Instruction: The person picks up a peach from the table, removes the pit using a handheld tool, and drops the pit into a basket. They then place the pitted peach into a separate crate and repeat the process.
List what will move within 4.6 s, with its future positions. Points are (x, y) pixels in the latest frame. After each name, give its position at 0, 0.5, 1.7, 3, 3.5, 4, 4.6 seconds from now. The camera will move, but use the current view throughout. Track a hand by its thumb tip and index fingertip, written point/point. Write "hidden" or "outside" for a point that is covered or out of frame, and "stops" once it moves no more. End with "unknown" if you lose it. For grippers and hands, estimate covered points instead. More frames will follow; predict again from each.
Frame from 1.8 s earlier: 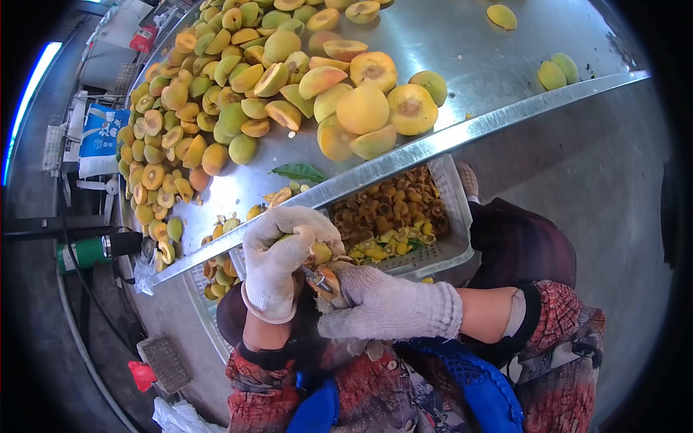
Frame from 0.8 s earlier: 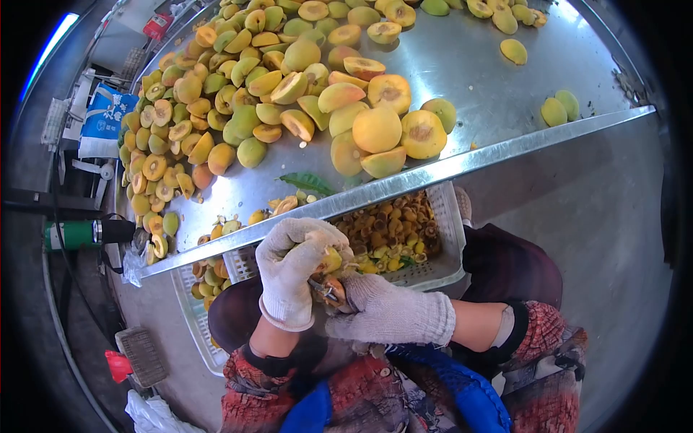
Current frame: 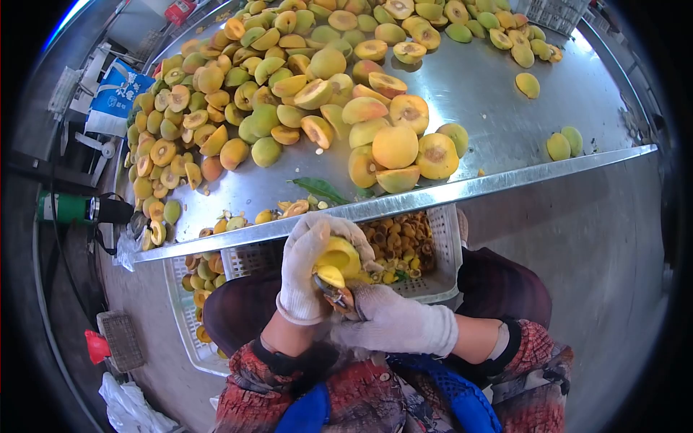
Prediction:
metal pitting tool with wooden handle: (339, 298) (353, 277) (343, 260) (340, 289) (354, 259) (366, 231) (344, 266)
yellow-green peach half: (337, 261) (211, 255) hidden hidden hidden hidden hidden
yellow peach half: (363, 167) (363, 167) (307, 247) (327, 288) (321, 277) (339, 256) (322, 260)
left hand: (319, 227)/(343, 236) (218, 236)/(224, 236) (271, 217)/(313, 214) (312, 266)/(334, 259) (286, 243)/(325, 242) (321, 248)/(328, 226) (292, 245)/(318, 224)
right hand: (336, 336)/(335, 322) (378, 280)/(380, 271) (350, 285)/(356, 265) (347, 311)/(343, 286) (343, 294)/(352, 265) (353, 254)/(363, 224) (345, 298)/(344, 268)

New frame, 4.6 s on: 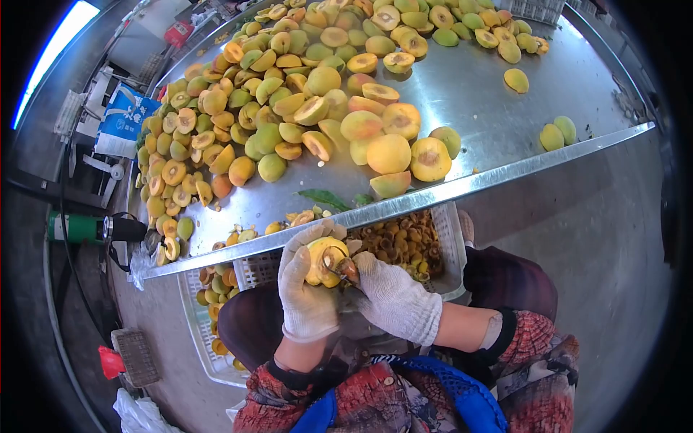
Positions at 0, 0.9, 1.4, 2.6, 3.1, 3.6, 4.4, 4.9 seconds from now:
metal pitting tool with wooden handle: (346, 267) (341, 301) (341, 309) (360, 265) (376, 256) (369, 261) (360, 243) (359, 226)
yellow peach half: (325, 262) (333, 278) (322, 277) hidden hidden hidden hidden hidden
yellow peach half with red blush: (390, 184) (390, 184) (390, 184) (390, 184) (399, 181) (348, 235) (330, 268) (323, 258)
left hand: (296, 248)/(320, 229) (316, 271)/(332, 257) (346, 285)/(354, 277) (219, 269)/(199, 253) (411, 185)/(379, 171) (358, 247)/(338, 234) (348, 292)/(321, 269) (278, 233)/(319, 221)
right hand: (349, 298)/(347, 270) (344, 330)/(338, 306) (338, 339)/(340, 318) (384, 265)/(378, 249) (396, 264)/(396, 255) (395, 272)/(393, 263) (347, 267)/(350, 253) (339, 257)/(353, 222)

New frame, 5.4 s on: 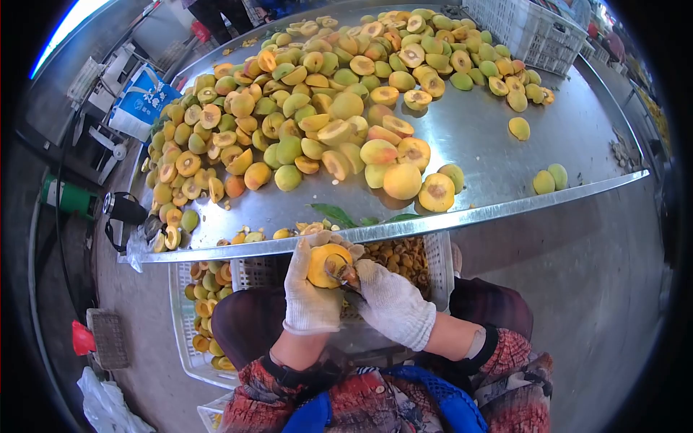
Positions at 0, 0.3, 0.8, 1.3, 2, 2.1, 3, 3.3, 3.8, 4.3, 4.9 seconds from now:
metal pitting tool with wooden handle: (348, 275) (347, 283) (346, 274) (357, 272) (349, 281) (348, 281) (334, 280) (337, 279) (336, 303) (336, 311) (339, 306)
yellow peach half with red blush: (328, 266) (334, 273) (337, 267) (329, 257) (338, 271) (339, 272) (329, 270) (330, 273) (332, 285) (327, 286) (336, 282)
left hand: (299, 241)/(325, 234) (310, 252)/(333, 246) (312, 255)/(334, 236) (320, 275)/(323, 226) (320, 264)/(332, 245) (321, 264)/(332, 245) (306, 255)/(319, 243) (312, 260)/(319, 246) (320, 277)/(327, 264) (335, 285)/(344, 276) (341, 270)/(347, 265)
right hand: (355, 299)/(356, 274) (350, 317)/(347, 286) (363, 290)/(367, 274) (357, 292)/(363, 276) (355, 304)/(356, 285) (355, 304)/(357, 285) (346, 306)/(347, 282) (343, 304)/(342, 280) (338, 324)/(337, 309) (330, 338)/(332, 308) (328, 329)/(330, 304)

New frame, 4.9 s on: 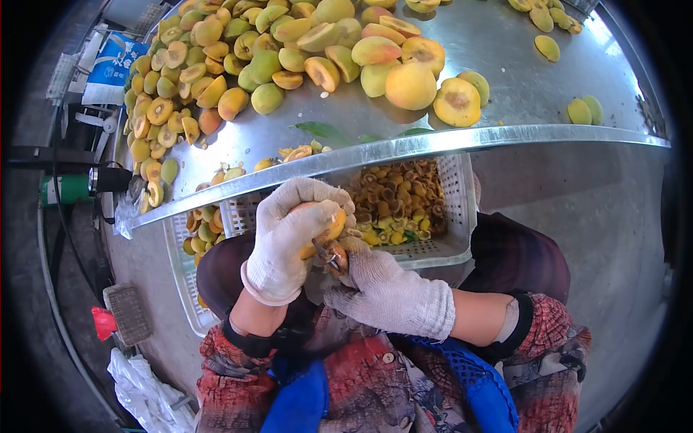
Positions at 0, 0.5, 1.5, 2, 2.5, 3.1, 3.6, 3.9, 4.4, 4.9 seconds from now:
metal pitting tool with wooden handle: (334, 255) (332, 257) (333, 255) (322, 238) (280, 235) (320, 225) (375, 198) (415, 193) (423, 199) (432, 174)
yellow peach half with red blush: (321, 225) (316, 221) (319, 225) (307, 217) (251, 229) hidden hidden hidden hidden hidden
large yellow-orange peach half: (410, 86) (410, 86) (410, 86) (410, 86) (410, 86) (410, 86) (410, 86) (410, 86) (415, 86) (361, 85)
left hand: (325, 208)/(337, 200) (330, 215)/(339, 199) (297, 210)/(319, 190) (292, 195)/(302, 185) (232, 201)/(250, 190) (162, 257)/(148, 240) (357, 215)/(360, 202) (396, 196)/(396, 187) (425, 100)/(443, 62) (409, 79)/(377, 37)
right hand: (320, 286)/(322, 252) (324, 303)/(333, 279) (331, 305)/(337, 297) (334, 267)/(333, 242) (311, 227)/(309, 209) (345, 219)/(351, 209) (405, 208)/(406, 199) (443, 199)/(445, 190) (448, 208)/(451, 202) (434, 211)/(443, 183)

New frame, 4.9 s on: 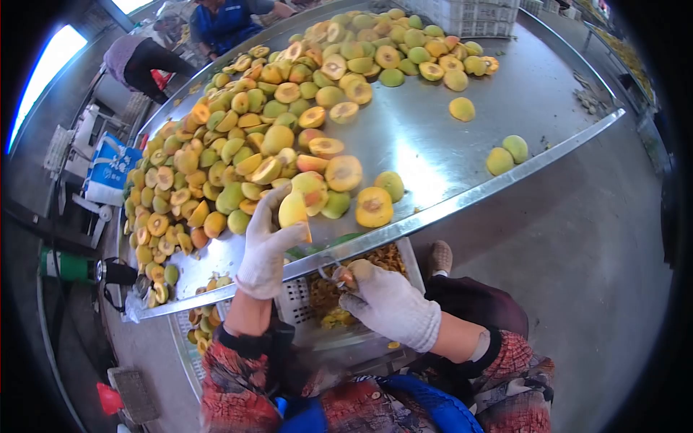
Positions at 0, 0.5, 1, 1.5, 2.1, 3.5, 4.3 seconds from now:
metal pitting tool with wooden handle: (342, 276) (307, 292) (297, 303) (301, 327) (303, 332) (291, 337) (291, 322)
large yellow-orange peach half: (295, 216) (290, 291) (282, 302) (286, 319) (288, 312) stops
left hand: (304, 226)/(292, 188) (247, 272)/(281, 261) (251, 294)/(270, 276) (265, 313)/(277, 293) (284, 312)/(298, 300) (291, 316)/(302, 308) (260, 295)/(279, 286)
right hand: (347, 300)/(352, 279) (307, 314)/(308, 285) (305, 326)/(304, 305) (304, 347)/(306, 329) (301, 358)/(303, 334) (288, 369)/(296, 360) (307, 332)/(308, 320)

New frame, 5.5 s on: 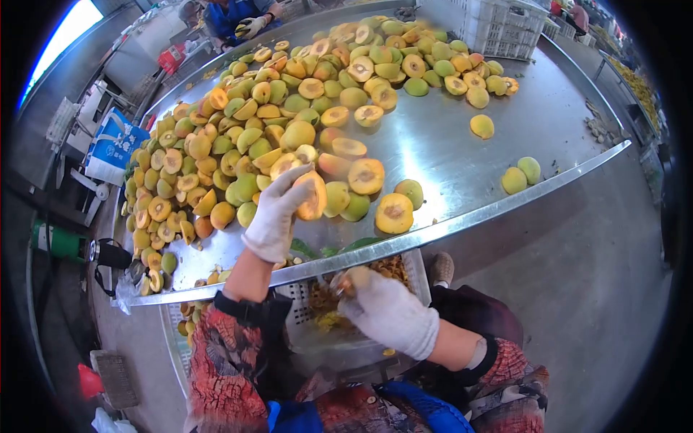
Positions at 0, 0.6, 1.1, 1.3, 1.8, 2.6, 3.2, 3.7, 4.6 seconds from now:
metal pitting tool with wooden handle: (343, 285) (313, 297) (319, 326) (319, 334) (319, 338) (312, 344) (319, 317) (343, 311) (319, 293)
red and green peach half: (309, 196) (295, 293) (305, 313) (306, 318) (309, 317) (311, 320) (256, 294) hidden hidden
greenish-yellow peach half: (304, 195) (304, 195) (304, 195) (304, 195) (304, 195) (304, 195) (304, 195) (304, 195) (297, 292)
left hand: (308, 184)/(312, 169) (262, 276)/(297, 262) (288, 304)/(311, 285) (300, 314)/(315, 296) (320, 321)/(325, 311) (301, 308)/(322, 303) (231, 275)/(244, 268) (294, 236)/(290, 192) (263, 268)/(302, 258)
right hand: (345, 301)/(348, 285) (317, 321)/(323, 301) (319, 351)/(317, 328) (318, 357)/(318, 336) (316, 361)/(318, 339) (312, 374)/(312, 373) (336, 316)/(340, 310) (358, 312)/(363, 309) (328, 314)/(332, 297)

